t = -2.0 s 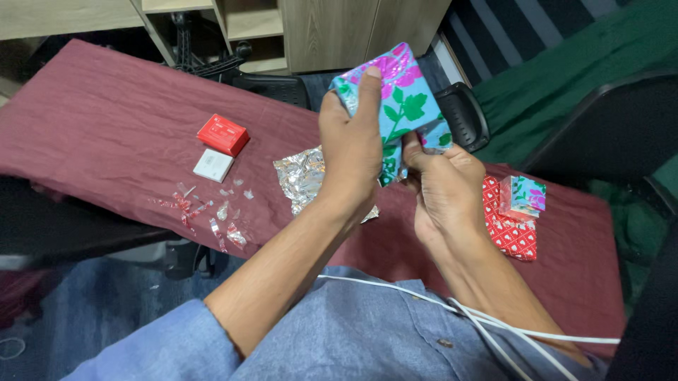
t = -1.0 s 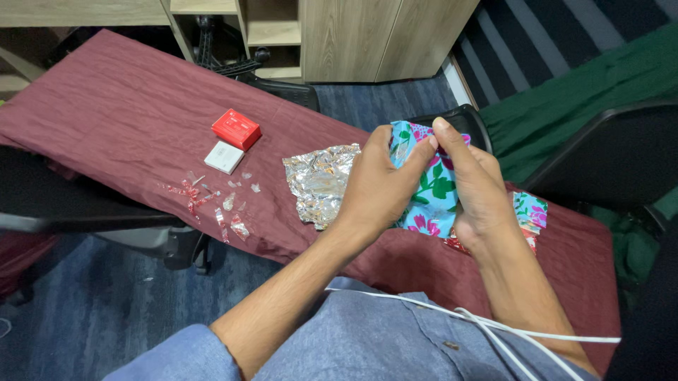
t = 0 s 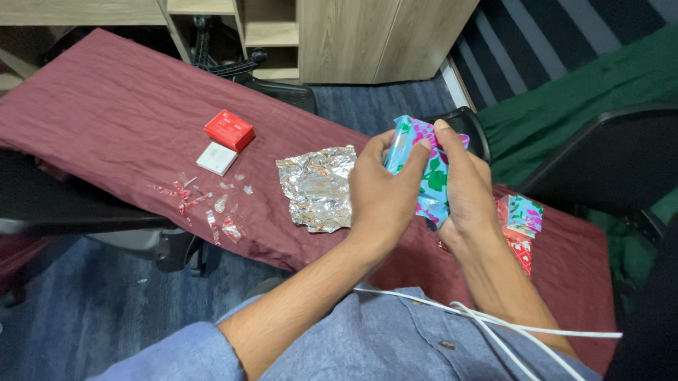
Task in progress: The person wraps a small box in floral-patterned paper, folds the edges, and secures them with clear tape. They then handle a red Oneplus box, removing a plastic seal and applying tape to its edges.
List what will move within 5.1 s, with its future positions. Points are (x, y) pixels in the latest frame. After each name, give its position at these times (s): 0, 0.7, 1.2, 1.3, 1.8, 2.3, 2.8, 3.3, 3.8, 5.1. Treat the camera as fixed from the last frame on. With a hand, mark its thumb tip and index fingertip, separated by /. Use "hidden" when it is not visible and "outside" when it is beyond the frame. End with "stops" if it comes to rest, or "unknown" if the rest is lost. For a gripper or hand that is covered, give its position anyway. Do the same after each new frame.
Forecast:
box wrapped in blue floral paper: (425, 169) (426, 176) (421, 192) (419, 192) (415, 196) (403, 196) (395, 197) (395, 196) (386, 198) (377, 198)
left hand: (425, 142)/(407, 134) (423, 149)/(410, 140) (417, 170)/(404, 159) (414, 172)/(400, 162) (363, 202)/(361, 205) (258, 232)/(263, 239) (253, 199)/(250, 206) (225, 234)/(224, 238) (233, 228)/(229, 236) (232, 233)/(236, 236)
right hand: (443, 127)/(426, 137) (439, 144)/(423, 150) (432, 168)/(418, 172) (429, 168)/(414, 173) (427, 170)/(417, 176) (414, 171)/(405, 178) (406, 173)/(397, 181) (405, 172)/(397, 180) (397, 173)/(389, 180) (385, 172)/(377, 179)

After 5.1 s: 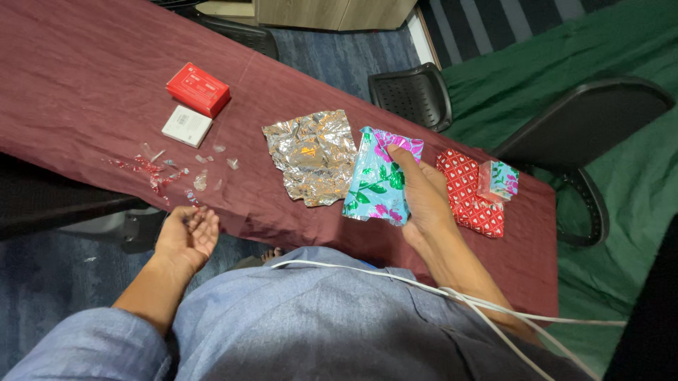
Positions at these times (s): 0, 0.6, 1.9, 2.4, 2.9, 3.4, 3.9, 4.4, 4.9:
box wrapped in blue floral paper: (382, 177) (385, 169) (392, 154) (394, 146) (394, 147) (399, 153) (400, 154) (411, 163) (427, 164)
clear tape piece with red residue: hidden (387, 91) (408, 100) (407, 95) (413, 87) (411, 105) (411, 106) (415, 126) (435, 130)
left hand: (195, 207)/(200, 210) (374, 113)/(378, 127) (399, 107)/(389, 130) (387, 69)/(355, 120) (403, 73)/(401, 62) (403, 79)/(388, 101) (406, 86)/(405, 85) (410, 105)/(409, 97) (437, 112)/(432, 102)
right hand: (394, 149)/(381, 155) (398, 134)/(388, 140) (407, 121)/(398, 120) (412, 111)/(397, 110) (408, 106)/(391, 106) (412, 113)/(400, 112) (411, 112)/(398, 116) (455, 117)/(430, 123) (482, 100)/(456, 110)

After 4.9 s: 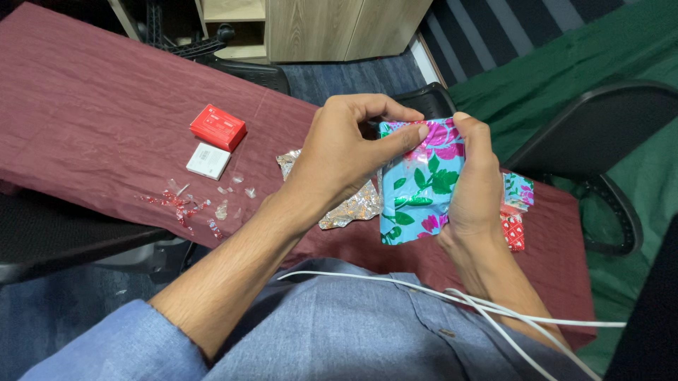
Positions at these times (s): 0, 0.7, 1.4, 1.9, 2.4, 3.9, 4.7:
box wrapped in blue floral paper: (421, 181) (432, 182) (429, 177) (419, 177) (417, 180) (354, 174) (360, 172)
clear tape piece with red residue: (417, 150) (423, 137) (426, 139) (417, 141) (409, 143) hidden hidden
left hand: (422, 132)/(419, 123) (442, 157)/(429, 128) (447, 196)/(430, 118) (426, 128)/(415, 114) (432, 177)/(409, 122) (346, 141)/(352, 158) (360, 137)/(366, 139)
right hand: (467, 118)/(444, 128) (481, 118)/(456, 129) (476, 113)/(445, 125) (465, 108)/(438, 125) (458, 114)/(430, 126) (362, 157)/(361, 144) (380, 160)/(382, 137)

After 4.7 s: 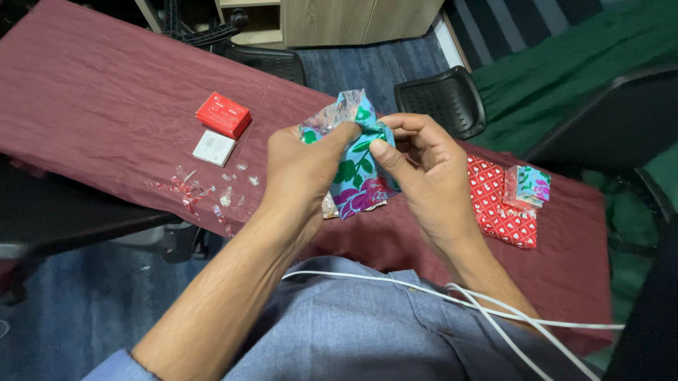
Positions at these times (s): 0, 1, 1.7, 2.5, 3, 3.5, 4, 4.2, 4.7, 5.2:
box wrapped in blue floral paper: (356, 161) (370, 201) (394, 166) (399, 158) (411, 162) (409, 169) (424, 180) (429, 179) (437, 175) (449, 149)
left hand: (356, 125)/(362, 128) (346, 158)/(334, 134) (393, 128)/(393, 124) (411, 135)/(408, 117) (429, 131)/(425, 132) (423, 111)/(416, 114) (429, 129)/(430, 122) (435, 124)/(431, 105) (449, 123)/(434, 99) (446, 116)/(425, 50)
right hand: (376, 148)/(379, 126) (375, 178)/(366, 169) (426, 149)/(408, 143) (426, 144)/(410, 126) (441, 139)/(447, 128) (434, 143)/(421, 138) (452, 155)/(433, 148) (468, 167)/(470, 134) (470, 146)/(454, 140) (472, 149)/(474, 122)

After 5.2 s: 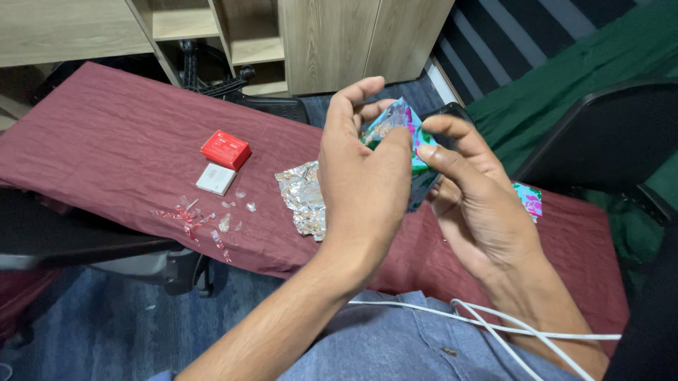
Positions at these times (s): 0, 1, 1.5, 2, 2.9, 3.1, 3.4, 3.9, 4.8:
box wrapped in blue floral paper: (409, 155) (424, 138) (425, 149) (413, 174) (418, 188) (418, 192) (420, 188) (412, 165) (408, 173)
left hand: (399, 125)/(377, 76) (401, 124)/(388, 130) (397, 131)/(407, 125) (406, 146)/(410, 125) (417, 149)/(407, 138) (419, 152)/(403, 142) (418, 142)/(395, 135) (397, 119)/(363, 114) (395, 119)/(361, 113)
right hand: (431, 154)/(431, 132) (448, 129)/(433, 113) (446, 133)/(432, 121) (434, 142)/(430, 135) (445, 143)/(437, 138) (441, 150)/(438, 141) (449, 145)/(440, 145) (461, 131)/(435, 113) (457, 136)/(446, 129)

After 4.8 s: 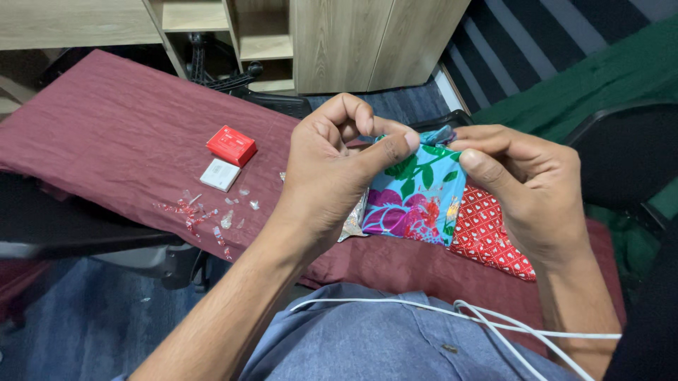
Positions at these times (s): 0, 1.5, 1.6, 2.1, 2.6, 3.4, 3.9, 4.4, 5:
box wrapped in blue floral paper: (415, 190) (417, 196) (419, 194) (425, 195) (428, 204) (426, 205) (421, 203) (421, 198) (437, 190)
left hand: (406, 137)/(371, 129) (406, 147)/(364, 155) (408, 147)/(365, 156) (415, 147)/(371, 157) (417, 152)/(372, 160) (410, 154)/(364, 163) (409, 150)/(360, 162) (394, 139)/(363, 148) (438, 130)/(418, 129)
right hand: (467, 156)/(456, 148) (455, 159)/(438, 151) (458, 158)/(443, 141) (480, 153)/(459, 151) (482, 166)/(472, 158) (476, 168)/(463, 157) (470, 160)/(444, 154) (466, 153)/(447, 152) (484, 143)/(468, 150)

